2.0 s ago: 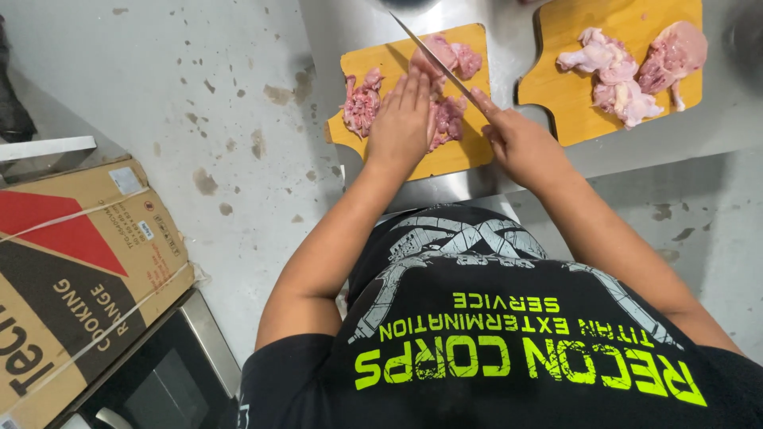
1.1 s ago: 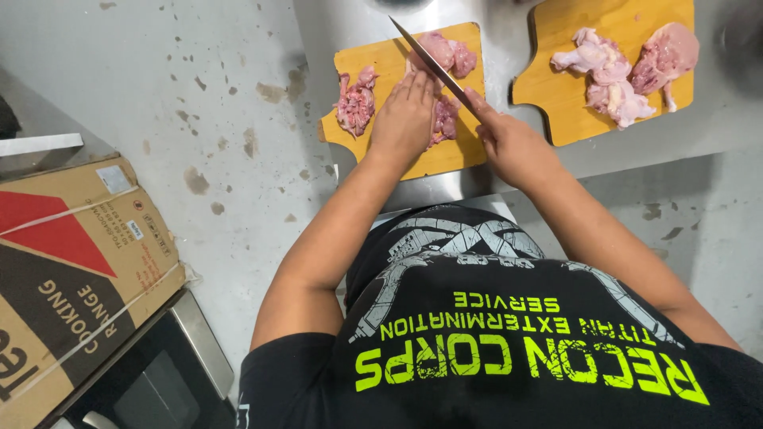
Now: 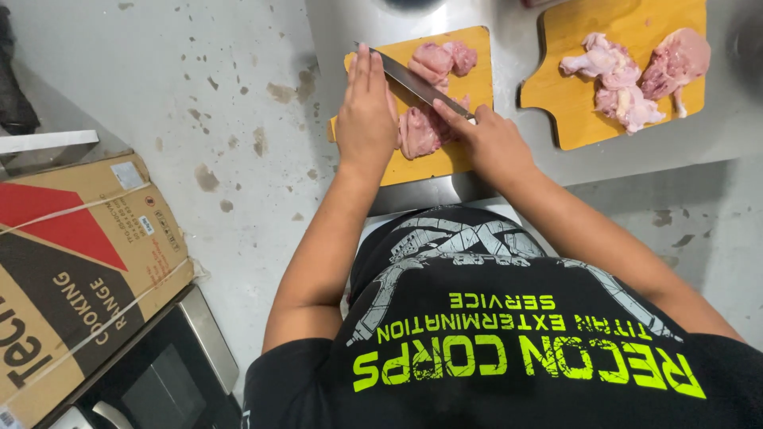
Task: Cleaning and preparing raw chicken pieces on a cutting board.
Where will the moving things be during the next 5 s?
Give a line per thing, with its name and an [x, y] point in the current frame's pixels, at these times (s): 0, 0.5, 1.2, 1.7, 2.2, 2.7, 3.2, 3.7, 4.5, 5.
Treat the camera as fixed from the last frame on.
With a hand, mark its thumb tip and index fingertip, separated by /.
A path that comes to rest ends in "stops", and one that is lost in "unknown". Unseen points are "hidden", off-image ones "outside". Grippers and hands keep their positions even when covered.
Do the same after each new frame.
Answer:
kitchen knife with blue handle: [427, 91] [551, 105] [592, 112] [537, 103] [516, 126] stops
boneless chicken piece: [441, 61] [454, 62] [466, 63] [443, 62] [463, 130] [466, 124] [456, 120] [456, 126] [445, 127] [430, 93]
left hand: [387, 86]/[374, 59] [434, 78]/[441, 68] [447, 76]/[436, 55] [434, 68]/[439, 71] [472, 161]/[469, 120] [451, 132]/[458, 109] [459, 127]/[439, 116] [455, 139]/[461, 115] [423, 124]/[423, 112] [429, 119]/[433, 88]
right hand: [465, 137]/[436, 106] [541, 173]/[546, 132] [526, 189]/[542, 144] [512, 169]/[526, 120] [480, 133]/[470, 112] [510, 108]/[504, 86] [476, 127]/[482, 106] [465, 137]/[468, 119] [484, 121]/[479, 100] [480, 128]/[479, 109]

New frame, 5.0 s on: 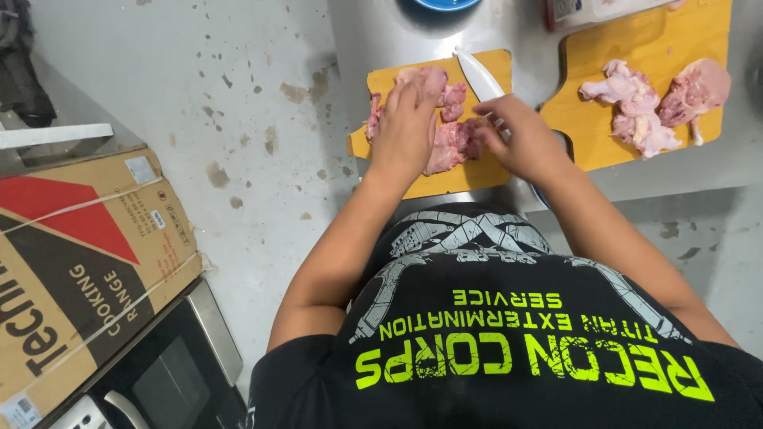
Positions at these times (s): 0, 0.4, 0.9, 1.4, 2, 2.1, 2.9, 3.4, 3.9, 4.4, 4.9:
boneless chicken piece: [432, 88] [426, 81] [426, 81] [426, 81] [426, 81] [426, 81] [426, 81] [412, 80] [431, 78] [450, 127] [449, 111]
boneless chicken piece with skin: [453, 144] [453, 146] [447, 152] [454, 128] [453, 130] [454, 130] [456, 138] [445, 137] [445, 137] [439, 145] [448, 131]
left hand: [432, 115]/[435, 85] [437, 156]/[440, 124] [450, 160]/[435, 138] [435, 129]/[441, 107] [445, 121]/[455, 113] [442, 122]/[453, 114] [434, 136]/[439, 129] [424, 166]/[406, 146] [432, 154]/[422, 139] [405, 110]/[401, 77] [439, 134]/[440, 95]
right hand: [482, 125]/[482, 106] [453, 163]/[459, 130] [460, 159]/[461, 149] [482, 117]/[475, 113] [458, 142]/[461, 125] [462, 139]/[460, 124] [468, 135]/[462, 129] [435, 109]/[428, 64] [440, 94]/[435, 74] [447, 162]/[446, 110] [441, 155]/[463, 101]

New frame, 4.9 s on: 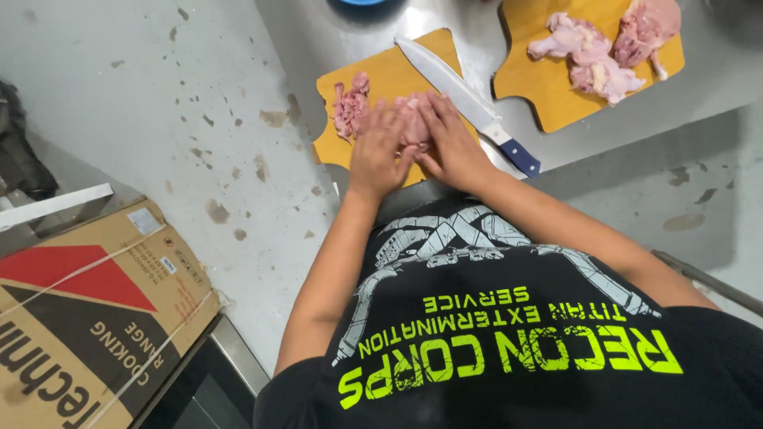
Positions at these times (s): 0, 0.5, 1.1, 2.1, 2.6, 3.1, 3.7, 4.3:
boneless chicken piece: [410, 119] [416, 109] [286, 159] stops
boneless chicken piece with skin: [415, 137] [432, 127] [295, 170] stops
chicken leg with exposed bone: [646, 30] [646, 30] [646, 30] [519, 79] [538, 78] [455, 93] [468, 96] [468, 96]
chicken drumette piece: [569, 39] [569, 39] [569, 39] [450, 108] [454, 93] [438, 105] [414, 101] [423, 95]
skin-on chicken piece: [604, 79] [604, 79] [604, 79] [514, 109] [476, 121] [460, 116] [442, 110] [453, 102]
raw chicken wing: hidden hidden hidden outside outside outside outside [681, 55]
left hand: [409, 141]/[399, 106] [435, 136]/[430, 101] [468, 121]/[476, 91] [437, 118]/[442, 110] [462, 90]/[473, 85] [421, 97]/[449, 106] [420, 117]/[415, 101] [424, 112]/[425, 111]
right hand: [419, 159]/[426, 104] [460, 158]/[459, 110] [569, 105]/[624, 39] [531, 72]/[532, 60] [590, 45]/[557, 36] [466, 99]/[458, 70] [644, 25]/[670, 1] [656, 46]/[693, 24]

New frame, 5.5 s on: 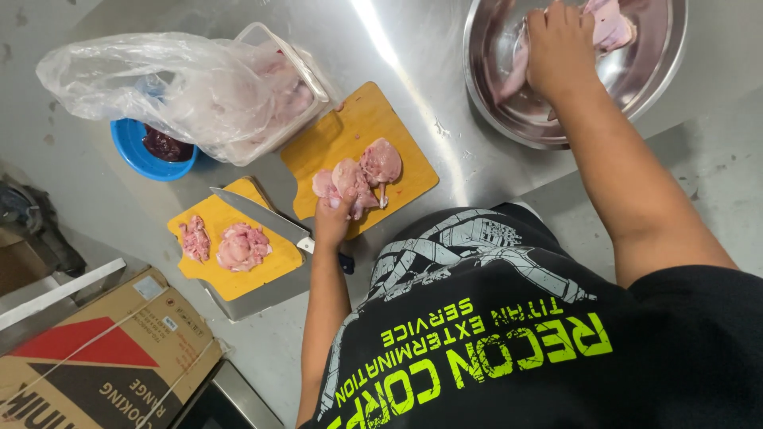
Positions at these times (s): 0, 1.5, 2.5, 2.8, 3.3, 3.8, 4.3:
chicken drumette piece: [330, 185] [305, 212] [271, 253] [273, 249] [265, 249] [225, 277] [250, 249]
skin-on chicken piece: [354, 188] [354, 189] [341, 208] [342, 206] [332, 205] [305, 209] [312, 198]
raw chicken wing: [600, 26] hidden [205, 91] [216, 95] [241, 87] hidden hidden
raw chicken wing: [517, 66] [482, 84] stops
clear plastic bag: [179, 89] [179, 89] [179, 89] [179, 89] [183, 137] [48, 335] [48, 335]
left hand: [352, 192]/[352, 188] [353, 202]/[341, 188] [337, 223]/[331, 212] [340, 221]/[334, 210] [331, 219]/[326, 211] [304, 232]/[301, 215] [303, 215]/[323, 199]

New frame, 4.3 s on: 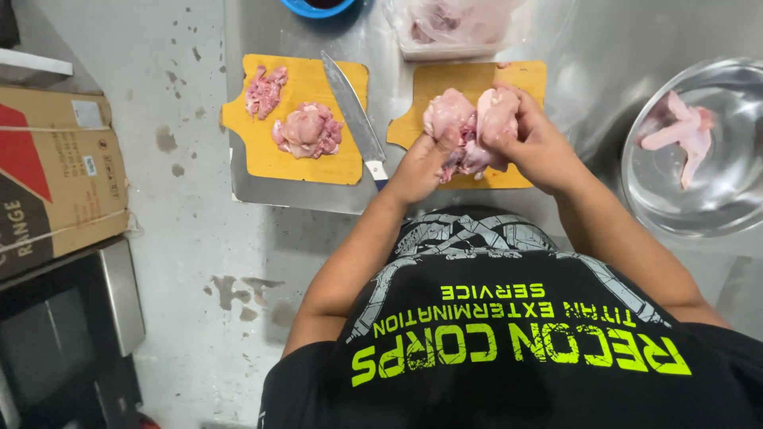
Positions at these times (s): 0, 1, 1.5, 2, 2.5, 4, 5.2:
chicken leg with exposed bone: [500, 142] [494, 136] [487, 124] [471, 114] [477, 113] [510, 135] [502, 139]
chicken drumette piece: [449, 122] [434, 129] stops
skin-on chicken piece: [496, 122] [567, 134] [551, 140] [489, 142] [488, 149] [474, 153] [481, 145]
left hand: [448, 133]/[464, 132] [493, 165]/[498, 120] [473, 105]/[489, 95] [470, 111]/[477, 91] [476, 125]/[463, 89] [495, 159]/[480, 143] [502, 154]/[489, 112]
right hand: [489, 133]/[503, 86] [586, 105]/[584, 119] [564, 122]/[569, 116] [503, 135]/[508, 112] [485, 156]/[488, 151] [511, 151]/[510, 123] [546, 134]/[531, 131]

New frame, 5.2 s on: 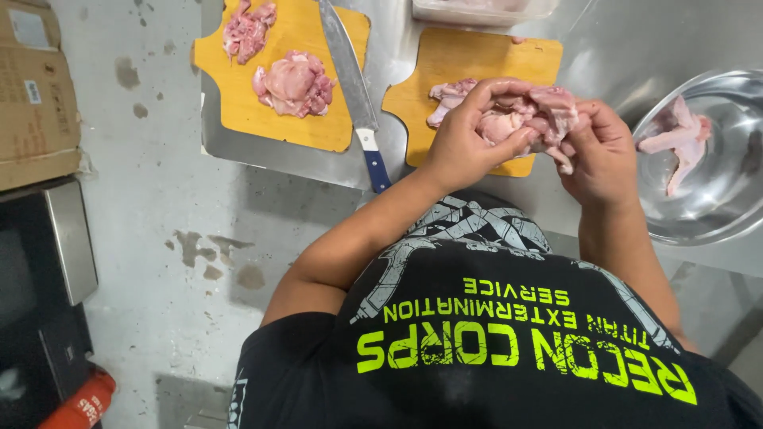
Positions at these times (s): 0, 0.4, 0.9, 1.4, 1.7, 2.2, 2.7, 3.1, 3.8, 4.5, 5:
chicken leg with exposed bone: [536, 119] [530, 130] [531, 128] [559, 120] [551, 100] [531, 117] [520, 128] [587, 110] [609, 131] [609, 130] [586, 113]
chicken drumette piece: [451, 99] [451, 99] [451, 99] [451, 99] [451, 99] [451, 99] [451, 99] [451, 99] [479, 103] [523, 92] [513, 113]
skin-on chicken piece: [501, 124] [495, 129] [497, 129] [533, 130] [543, 128] [500, 134] [490, 121] [522, 132] [522, 132] [527, 111] [577, 97]
left hand: [531, 136]/[525, 87] [526, 141]/[525, 99] [525, 148]/[542, 91] [538, 139]/[548, 117] [546, 144]/[543, 95] [510, 146]/[510, 103] [458, 121]/[449, 87] [281, 38]/[247, 8] [477, 119]/[473, 93] [519, 123]/[527, 96] [585, 164]/[599, 104]
right hand: [581, 119]/[564, 114] [554, 142]/[558, 131] [551, 150]/[557, 140] [551, 139]/[547, 103] [548, 128]/[555, 119] [513, 127]/[536, 81] [541, 121]/[533, 103] [606, 103]/[606, 78] [643, 109]/[609, 98] [636, 121]/[626, 117] [601, 122]/[580, 89]

